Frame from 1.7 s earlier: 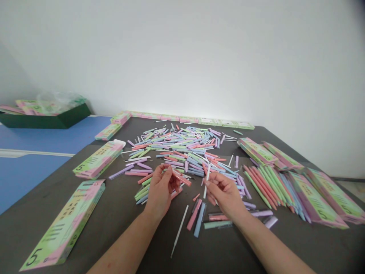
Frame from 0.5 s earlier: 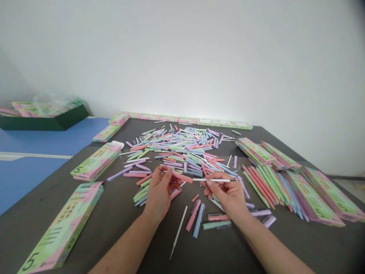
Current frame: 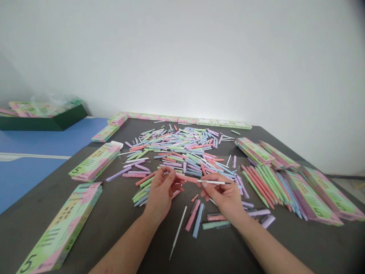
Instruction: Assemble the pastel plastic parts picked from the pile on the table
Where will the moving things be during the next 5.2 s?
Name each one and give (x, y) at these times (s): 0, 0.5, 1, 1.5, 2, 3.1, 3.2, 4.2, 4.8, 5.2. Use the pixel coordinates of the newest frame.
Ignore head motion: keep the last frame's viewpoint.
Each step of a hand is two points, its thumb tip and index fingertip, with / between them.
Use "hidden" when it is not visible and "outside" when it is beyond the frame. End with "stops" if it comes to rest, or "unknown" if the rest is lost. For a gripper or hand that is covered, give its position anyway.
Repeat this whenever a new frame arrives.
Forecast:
pink pen barrel: (186, 178) (195, 184) (194, 194) (191, 190) hidden hidden hidden hidden hidden hidden
white pen refill: (209, 182) (210, 184) (204, 190) (200, 184) stops
left hand: (178, 171)/(174, 172) (191, 184)/(190, 183) (199, 196)/(203, 202) (195, 192)/(193, 199) (193, 190)/(192, 198) (192, 187)/(191, 198) (192, 188)/(191, 199) stops
right hand: (203, 183)/(201, 181) (218, 170)/(208, 178) (205, 175)/(194, 185) (208, 173)/(205, 178) (198, 177)/(201, 184) (182, 166)/(177, 168) (181, 170)/(176, 171) (184, 162)/(181, 162) (183, 164)/(179, 164) (184, 167)/(182, 169)

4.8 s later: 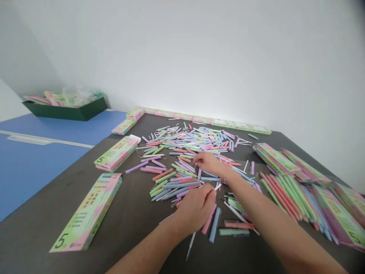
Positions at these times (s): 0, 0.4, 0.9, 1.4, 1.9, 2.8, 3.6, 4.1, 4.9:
white pen refill: (217, 187) (217, 188) (210, 181) (211, 184) (212, 185) (210, 187) (204, 177) (201, 173) (205, 179)
pink pen tip section: hidden hidden hidden hidden hidden (189, 160) (182, 158) (195, 158) (241, 176)
left hand: (213, 192)/(211, 203) (212, 192)/(211, 204) (207, 184)/(206, 194) (207, 187)/(207, 192) (208, 189)/(206, 195) (207, 190)/(207, 197) (201, 180)/(205, 183) (199, 178)/(205, 176) (199, 182)/(206, 178)
right hand: (198, 163)/(194, 164) (199, 167)/(197, 169) (215, 167)/(209, 166) (229, 180)/(223, 178) (227, 183)/(222, 181) (216, 187)/(212, 186) (184, 158)/(185, 161) (196, 164)/(196, 166) (238, 175)/(233, 175)

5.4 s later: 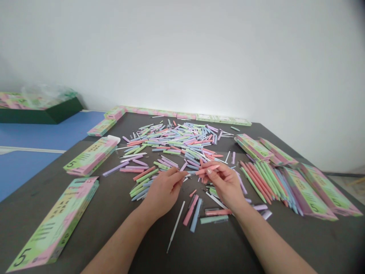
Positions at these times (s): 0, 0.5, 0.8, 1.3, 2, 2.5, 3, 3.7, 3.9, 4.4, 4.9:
pink pen tip section: (208, 170) (198, 176) (198, 178) stops
left hand: (181, 179)/(189, 176) (185, 184)/(190, 173) stops
right hand: (207, 171)/(203, 168) (197, 179)/(195, 176) (196, 180)/(194, 177) (197, 179)/(195, 177) (195, 179)/(197, 186) (197, 183)/(198, 176) (198, 176)/(201, 188) (198, 175)/(200, 186) (199, 178)/(197, 179) (198, 177)/(201, 186) (196, 181)/(196, 182)

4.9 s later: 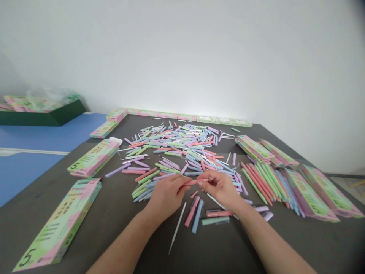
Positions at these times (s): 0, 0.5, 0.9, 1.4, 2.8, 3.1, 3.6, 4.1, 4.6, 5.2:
pink pen barrel: (185, 184) (185, 179) (183, 177) (180, 176) (183, 181) (183, 180) (180, 173) (180, 174) (191, 168) hidden
pink pen tip section: (197, 181) (199, 176) (198, 176) (199, 174) (197, 178) (197, 177) (196, 178) (195, 184) (205, 175) hidden
left hand: (186, 186)/(191, 183) (184, 180)/(185, 175) (183, 177)/(185, 177) (183, 176)/(182, 168) (183, 179)/(183, 188) (183, 179)/(184, 180) (173, 170)/(176, 171) (173, 172)/(175, 167) (174, 174)/(176, 162) (173, 176)/(180, 169)
right hand: (197, 182)/(197, 183) (201, 177)/(200, 176) (204, 174)/(199, 175) (206, 171)/(203, 174) (203, 175)/(200, 178) (203, 173)/(201, 176) (200, 181)/(200, 180) (197, 188)/(192, 189) (209, 178)/(209, 183) (254, 181)/(256, 180)

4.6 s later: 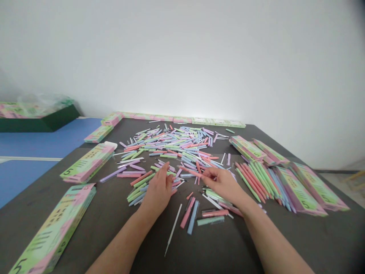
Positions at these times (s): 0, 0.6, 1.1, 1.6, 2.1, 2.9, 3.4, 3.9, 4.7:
pink pen barrel: hidden hidden (199, 146) (199, 146) (195, 148) (184, 172) (184, 174) stops
left hand: (170, 176)/(171, 165) (169, 178)/(175, 171) (170, 178)/(177, 173) (169, 179)/(177, 173) (170, 178)/(177, 171) (175, 175)/(179, 172) (177, 176)/(180, 174) (177, 179)/(181, 178) (177, 177)/(181, 179)
right hand: (204, 178)/(204, 183) (248, 180)/(250, 179) (233, 165)/(233, 168) (202, 153)/(203, 151) (199, 153)/(199, 155) (196, 171)/(189, 169) (194, 170)/(189, 171) (191, 170)/(191, 174) (191, 173)/(189, 174)

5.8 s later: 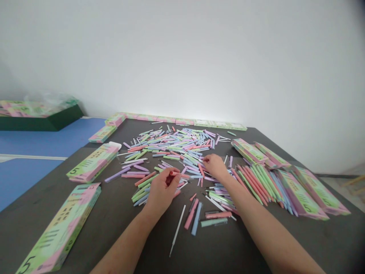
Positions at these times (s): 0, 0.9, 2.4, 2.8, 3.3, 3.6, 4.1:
pink pen barrel: (174, 174) (178, 174) (180, 181) (181, 181) (177, 176) (170, 180) (166, 175)
white pen refill: (200, 159) (198, 175) (196, 164) (195, 166) (209, 160) (185, 172) (183, 183)
left hand: (180, 175)/(180, 174) (181, 176)/(184, 174) (187, 181)/(190, 179) (187, 183)/(190, 184) (183, 175)/(187, 174) (169, 166)/(172, 163) (162, 164)/(162, 162)
right hand: (206, 162)/(203, 163) (194, 163)/(192, 158) (199, 158)/(194, 165) (196, 160)/(193, 168) (211, 151)/(206, 160) (181, 173)/(184, 184) (174, 190)/(174, 201)

